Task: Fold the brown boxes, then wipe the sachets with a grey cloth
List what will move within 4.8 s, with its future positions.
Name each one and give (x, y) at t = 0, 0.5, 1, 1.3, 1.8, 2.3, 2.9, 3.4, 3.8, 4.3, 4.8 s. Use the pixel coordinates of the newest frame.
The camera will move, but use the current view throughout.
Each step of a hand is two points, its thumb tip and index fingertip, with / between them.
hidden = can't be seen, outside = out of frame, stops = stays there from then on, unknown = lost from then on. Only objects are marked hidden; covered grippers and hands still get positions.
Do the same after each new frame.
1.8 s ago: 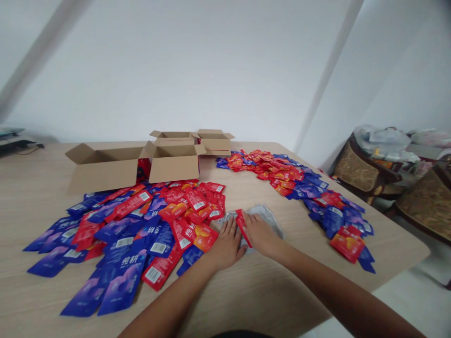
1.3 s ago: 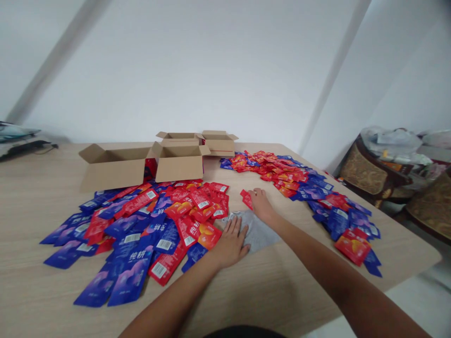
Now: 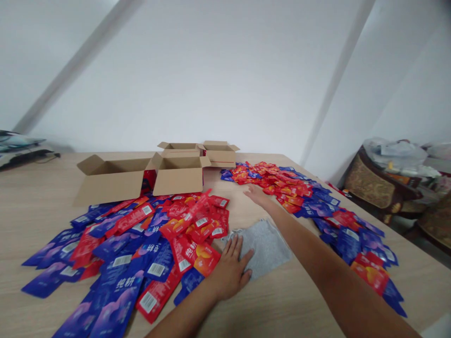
red sachet: hidden (287, 203) (251, 239) (270, 237) (251, 255) (252, 242) (244, 226) (244, 249) (240, 215) (213, 212) (213, 212)
right hand: (250, 193)/(251, 188) (290, 199)/(290, 198) (252, 234)/(256, 232) (270, 230)/(274, 226) (253, 241)/(253, 231) (256, 229)/(253, 214) (250, 220)/(245, 214) (251, 247)/(250, 235) (245, 221)/(246, 218) (256, 194)/(259, 193) (271, 208)/(269, 209)

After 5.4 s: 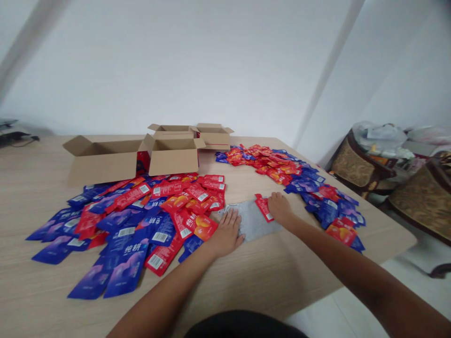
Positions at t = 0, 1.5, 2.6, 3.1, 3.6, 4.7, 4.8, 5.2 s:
red sachet: (265, 208) (242, 195) (208, 178) hidden hidden hidden hidden hidden
red sachet: hidden hidden hidden (275, 173) (254, 223) (250, 212) (257, 209) (246, 203)
left hand: (244, 238)/(242, 218) (242, 236)/(251, 226) (239, 238)/(251, 227) (236, 238)/(250, 226) (242, 237)/(243, 218) (243, 237)/(242, 219) (242, 237)/(242, 219) (242, 238)/(250, 226)
right hand: (270, 202)/(269, 203) (244, 199)/(244, 199) (239, 169)/(238, 165) (276, 179)/(274, 176) (258, 205)/(248, 204) (248, 210)/(253, 203) (254, 209)/(258, 200) (246, 207)/(243, 195)

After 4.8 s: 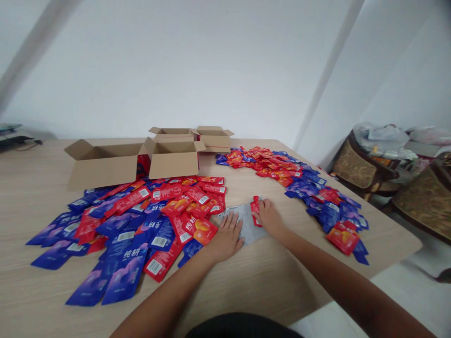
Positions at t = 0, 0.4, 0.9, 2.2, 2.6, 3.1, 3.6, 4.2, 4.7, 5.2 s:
grey cloth: (247, 223) (247, 223) (247, 223) (247, 223) (247, 223) (251, 219) (263, 207) (272, 197) (289, 194) (289, 194)
red sachet: (257, 212) (245, 207) (238, 200) (237, 196) hidden hidden hidden hidden hidden hidden
pile of red and blue sachets: (138, 229) (138, 229) (138, 229) (138, 229) (138, 229) (145, 225) (133, 228) (121, 227) (138, 227) (126, 230)
left hand: (242, 242)/(242, 223) (242, 243)/(250, 230) (243, 244)/(252, 233) (240, 242)/(251, 232) (236, 240)/(249, 229) (236, 191)/(235, 181) (219, 195)/(219, 187) (205, 198)/(206, 189) (233, 258)/(241, 232) (212, 214)/(210, 206)
right hand: (254, 213)/(258, 204) (245, 211)/(243, 199) (242, 207)/(240, 201) (237, 196)/(236, 187) (251, 184)/(250, 179) (245, 212)/(241, 203) (255, 208)/(253, 199) (260, 205)/(258, 197) (280, 179)/(278, 172) (282, 174)/(280, 175)

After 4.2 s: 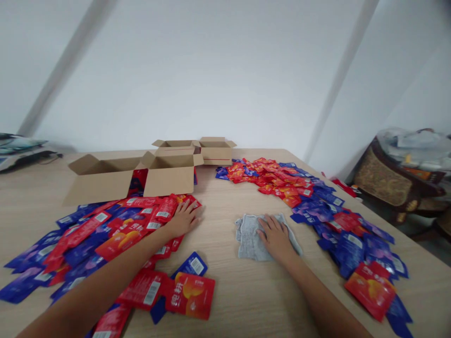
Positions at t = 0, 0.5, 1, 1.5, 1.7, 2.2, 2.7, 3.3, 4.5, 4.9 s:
grey cloth: (265, 237) (278, 251) (278, 251) (278, 251) (278, 251) (278, 251) (278, 251) (238, 262) (243, 249) (248, 254)
pile of red and blue sachets: (109, 249) (119, 256) (110, 255) (111, 258) (105, 263) stops
red sachet: hidden (287, 194) (285, 198) (263, 232) (248, 231) (261, 229) (249, 231) (258, 236) (229, 234) (238, 211)
left hand: (199, 218)/(202, 208) (219, 307)/(232, 271) (202, 242)/(202, 231) (225, 225)/(218, 217) (242, 248)/(239, 231) (242, 258)/(235, 236) (243, 262)/(243, 245) (255, 283)/(263, 262) (253, 287)/(270, 284) (251, 288)/(270, 284)
right hand: (260, 231)/(260, 220) (286, 198)/(285, 189) (289, 193)/(286, 193) (268, 227)/(263, 226) (255, 225)/(249, 224) (262, 227)/(267, 223) (249, 241)/(244, 232) (262, 228)/(260, 210) (238, 241)/(238, 226) (243, 215)/(247, 206)

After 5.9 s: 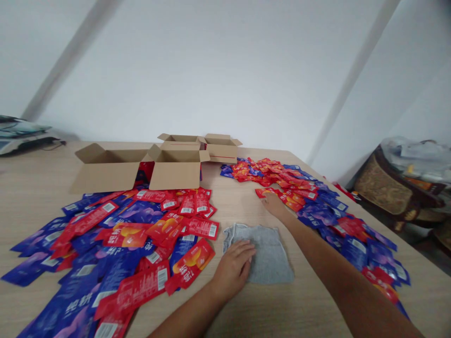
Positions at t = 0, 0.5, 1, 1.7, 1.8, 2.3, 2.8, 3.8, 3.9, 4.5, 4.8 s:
grey cloth: (259, 253) (259, 253) (259, 253) (259, 253) (259, 253) (259, 253) (251, 247) (260, 249) stops
red sachet: (266, 193) (250, 198) (253, 243) (257, 226) (251, 237) (259, 234) (252, 228) (246, 236) (246, 228) hidden hidden
left hand: (249, 260)/(259, 252) (244, 260)/(254, 250) (245, 259)/(246, 237) (248, 258)/(246, 239) (248, 259)/(246, 239) (248, 258)/(244, 239) (252, 273)/(266, 267) (253, 277)/(269, 287) (252, 278)/(270, 289) (250, 279)/(269, 290) (247, 274)/(267, 276)
right hand: (264, 200)/(263, 195) (247, 207)/(244, 207) (264, 255)/(256, 255) (259, 234)/(257, 216) (253, 238)/(250, 221) (273, 241)/(268, 230) (254, 238)/(254, 226) (246, 244)/(248, 228) (249, 236)/(252, 222) (249, 191)/(250, 186) (291, 203)/(290, 205)

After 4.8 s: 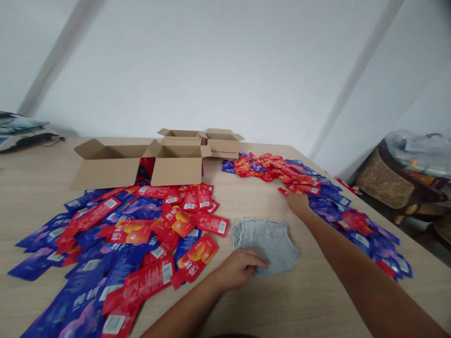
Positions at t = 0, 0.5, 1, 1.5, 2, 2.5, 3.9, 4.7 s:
red sachet: (290, 193) (260, 237) (275, 241) (265, 226) (198, 204) stops
red sachet: hidden hidden hidden hidden hidden (299, 188) (263, 234) (257, 224)
left hand: (251, 268)/(271, 270) (258, 255)/(252, 234) (258, 256)/(250, 233) (255, 261)/(263, 256) (254, 262)/(263, 255) (253, 260)/(263, 254) (260, 260)/(251, 234) (257, 267)/(271, 266)
right hand: (294, 198)/(292, 200) (261, 221)/(259, 220) (274, 216)/(277, 216) (266, 219)/(272, 214) (251, 182)/(251, 182) (295, 195)/(299, 192) (270, 222)/(271, 226) (257, 238)/(254, 228)

